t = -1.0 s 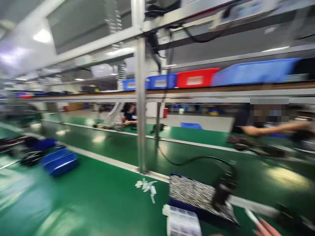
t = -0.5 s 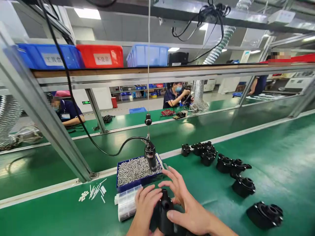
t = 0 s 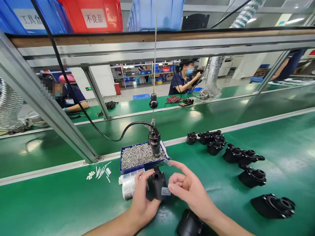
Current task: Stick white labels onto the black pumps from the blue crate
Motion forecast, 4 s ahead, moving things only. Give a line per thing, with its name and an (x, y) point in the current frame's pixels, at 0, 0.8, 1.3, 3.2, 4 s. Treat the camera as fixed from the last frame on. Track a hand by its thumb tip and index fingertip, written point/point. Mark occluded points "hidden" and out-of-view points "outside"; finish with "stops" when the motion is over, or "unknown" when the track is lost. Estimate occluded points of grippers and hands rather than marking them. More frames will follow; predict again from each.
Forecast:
black pump: (158, 184) (161, 186) (159, 185) (176, 220) (176, 220)
black pump: (215, 147) (215, 147) (215, 147) (176, 173) (159, 187)
white label: (167, 162) (167, 163) (169, 167) hidden (162, 194)
left hand: (157, 189)/(154, 173) (163, 191)/(158, 177) (161, 191)/(157, 176) unknown
right hand: (168, 182)/(168, 162) (163, 186)/(168, 164) (168, 187)/(170, 166) (177, 179)/(182, 148) (161, 186)/(167, 197)

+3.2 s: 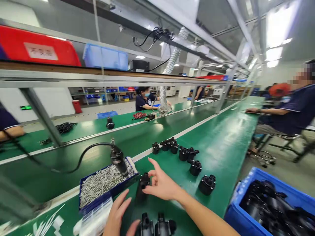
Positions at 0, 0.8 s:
black pump: (143, 186) (128, 208)
right hand: (144, 192)/(146, 159) (126, 205)/(135, 215)

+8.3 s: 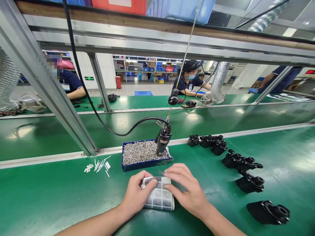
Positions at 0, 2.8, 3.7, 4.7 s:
black pump: (268, 213) (158, 198) (154, 189) (157, 191)
roll of white labels: (158, 193) (148, 186) stops
left hand: (157, 178)/(153, 184) (163, 198)/(162, 182) (161, 195)/(154, 176) (162, 196)/(155, 177)
right hand: (168, 180)/(164, 176) (169, 180)/(173, 160) (167, 190)/(175, 160) (168, 191)/(176, 162)

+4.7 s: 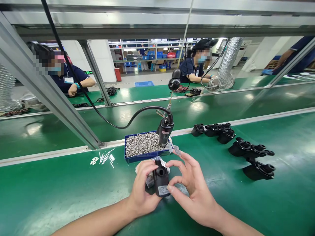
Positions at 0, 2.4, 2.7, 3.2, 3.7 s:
black pump: (161, 180) (187, 218) stops
black pump: (258, 171) (164, 181) (159, 172) stops
white label: (176, 150) (180, 152) (167, 156) stops
right hand: (171, 181)/(179, 153) (171, 179)/(179, 154) (169, 175)/(169, 158) (162, 176)/(166, 158) (163, 175)/(167, 158)

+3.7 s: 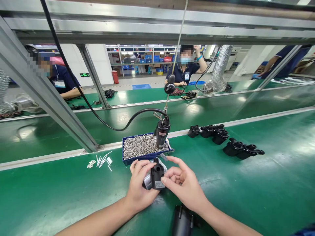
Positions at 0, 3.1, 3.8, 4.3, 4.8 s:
black pump: (157, 175) hidden (168, 214) stops
black pump: (233, 147) hidden (154, 172) (157, 174) (157, 174)
white label: (164, 157) hidden (161, 177) (158, 182) (158, 182)

